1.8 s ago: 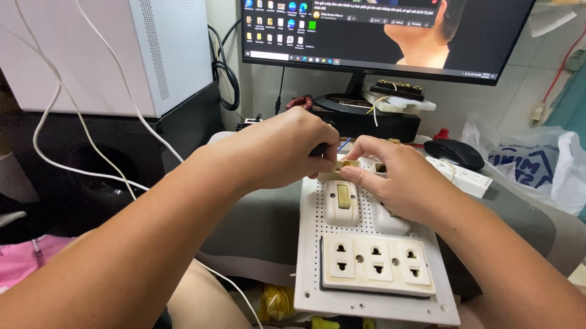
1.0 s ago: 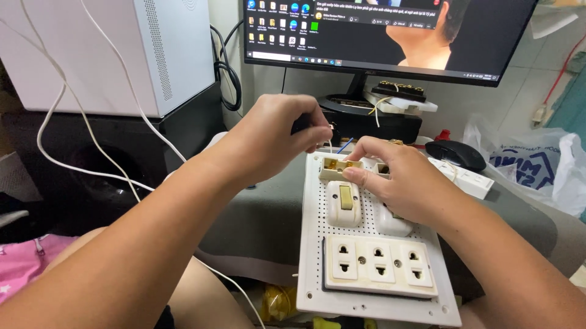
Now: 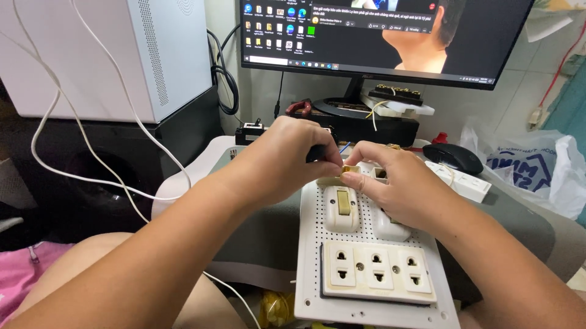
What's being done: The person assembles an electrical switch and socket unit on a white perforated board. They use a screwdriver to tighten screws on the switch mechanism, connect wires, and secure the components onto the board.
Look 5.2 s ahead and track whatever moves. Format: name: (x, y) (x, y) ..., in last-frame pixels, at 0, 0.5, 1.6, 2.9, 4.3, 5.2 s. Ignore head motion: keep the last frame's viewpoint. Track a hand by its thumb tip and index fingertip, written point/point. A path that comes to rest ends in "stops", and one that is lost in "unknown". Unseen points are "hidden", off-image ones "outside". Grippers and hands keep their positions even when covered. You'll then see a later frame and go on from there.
black-handled screwdriver: (316, 153) (317, 148) (323, 161) (344, 120) hidden hidden
left hand: (337, 169)/(336, 166) (333, 160)/(334, 161) (342, 174)/(332, 179) (362, 56)/(346, 76) (406, 142)/(394, 130) (363, 104)/(403, 101)
right hand: (344, 176)/(346, 171) (345, 176)/(347, 172) (344, 175)/(350, 178) (342, 178)/(351, 177) (344, 181)/(361, 182) (343, 179)/(343, 160)

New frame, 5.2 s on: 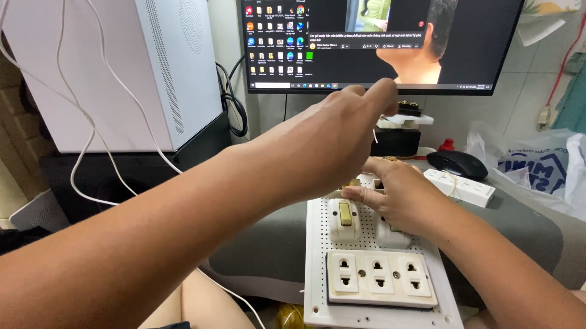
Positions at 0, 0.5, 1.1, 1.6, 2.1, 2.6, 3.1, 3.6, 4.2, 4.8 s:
left hand: (349, 124)/(386, 118) (342, 134)/(382, 117) (349, 148)/(386, 124) (351, 152)/(386, 129) (358, 149)/(388, 143) (349, 142)/(332, 159) (385, 132)/(362, 138) (340, 134)/(364, 135) (349, 157)/(384, 143) (349, 173)/(353, 155)
right hand: (343, 191)/(343, 173) (342, 192)/(341, 171) (345, 193)/(344, 183) (343, 191)/(344, 178) (347, 194)/(351, 183) (344, 192)/(343, 177) (342, 193)/(343, 174) (344, 192)/(342, 172) (359, 194)/(353, 185) (345, 193)/(342, 169)

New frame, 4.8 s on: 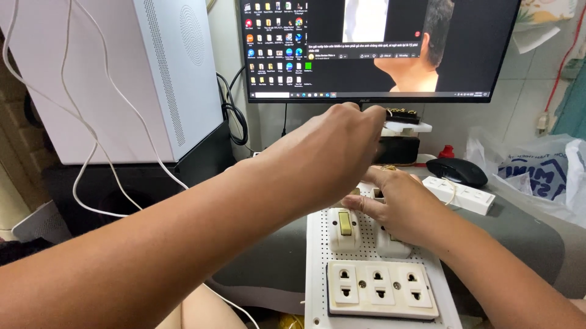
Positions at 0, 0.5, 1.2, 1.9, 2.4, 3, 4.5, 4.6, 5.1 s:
left hand: (348, 182)/(351, 165) (338, 159)/(372, 152) (364, 147)/(354, 154) (349, 171)/(390, 153) (384, 155)/(371, 153) (369, 156)/(350, 150) (391, 155)/(372, 147) (346, 145)/(367, 141) (339, 161)/(377, 141)
right hand: (345, 201)/(342, 178) (342, 202)/(344, 182) (343, 203)/(341, 189) (358, 203)/(356, 203) (343, 202)/(347, 196) (343, 200)/(336, 193) stops

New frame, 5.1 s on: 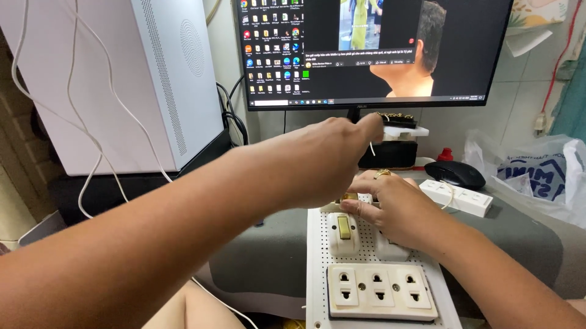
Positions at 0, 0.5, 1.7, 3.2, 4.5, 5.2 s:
white perforated board with switches and sockets: (375, 265) (374, 265) (377, 266) (374, 263) (381, 252) (382, 253)
cream plastic fuse cover: hidden hidden hidden (286, 170) (301, 156) (333, 193)
left hand: (336, 166)/(373, 146) (359, 180)/(389, 153) (378, 154)/(352, 154) (232, 118)/(230, 166) (301, 157)/(293, 150) (337, 177)/(325, 196)
right hand: (344, 205)/(334, 196) (345, 205)/(342, 196) (344, 203)/(338, 196) (341, 201)/(340, 195) (345, 205)/(345, 186) (342, 188)/(340, 187)

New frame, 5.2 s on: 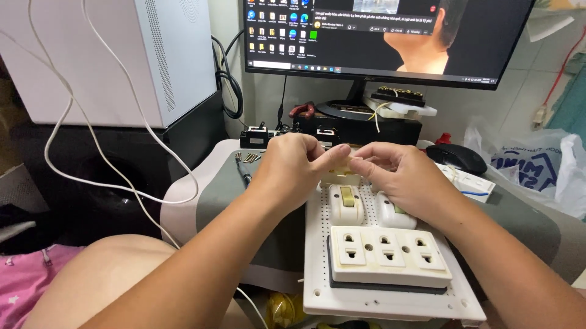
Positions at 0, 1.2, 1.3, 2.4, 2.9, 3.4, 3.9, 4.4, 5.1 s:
white perforated board with switches and sockets: (383, 234) (382, 233) (382, 233) (382, 233) (382, 229) (382, 227) (375, 224) (373, 225) (352, 216)
off-white plastic fuse cover: hidden hidden hidden hidden hidden hidden hidden (313, 148) (344, 152)
left hand: (343, 151)/(327, 171) (337, 153)/(334, 164) (334, 153)/(334, 164) (330, 176)/(332, 162) (331, 177)/(331, 169) (328, 177)/(329, 169) (328, 176)/(325, 167) (307, 144)/(308, 136) (283, 140)/(279, 134)
right hand: (347, 163)/(343, 162) (348, 168)/(348, 166) (346, 169)/(347, 167) (344, 170)/(343, 166) (342, 173)/(340, 168) (371, 163)/(362, 159) (376, 174)/(370, 163) (375, 177)/(370, 169) (368, 173)/(365, 169)

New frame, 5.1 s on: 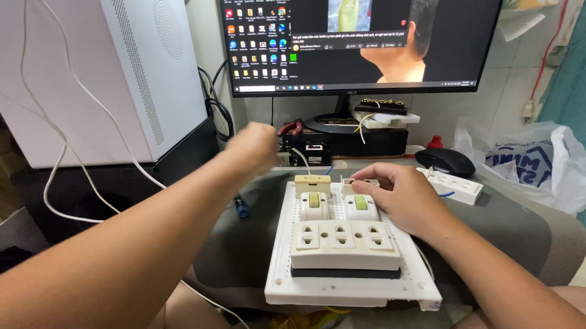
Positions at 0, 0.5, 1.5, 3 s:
off-white plastic fuse cover: (326, 169) (353, 173) (363, 180) (367, 179)
left hand: (272, 159)/(269, 154) (354, 180)/(349, 174) (352, 184)/(352, 181) (350, 188)/(354, 182)
right hand: (354, 186)/(352, 181) (360, 186)/(356, 172) (361, 186)/(360, 178) (368, 185)/(365, 179)

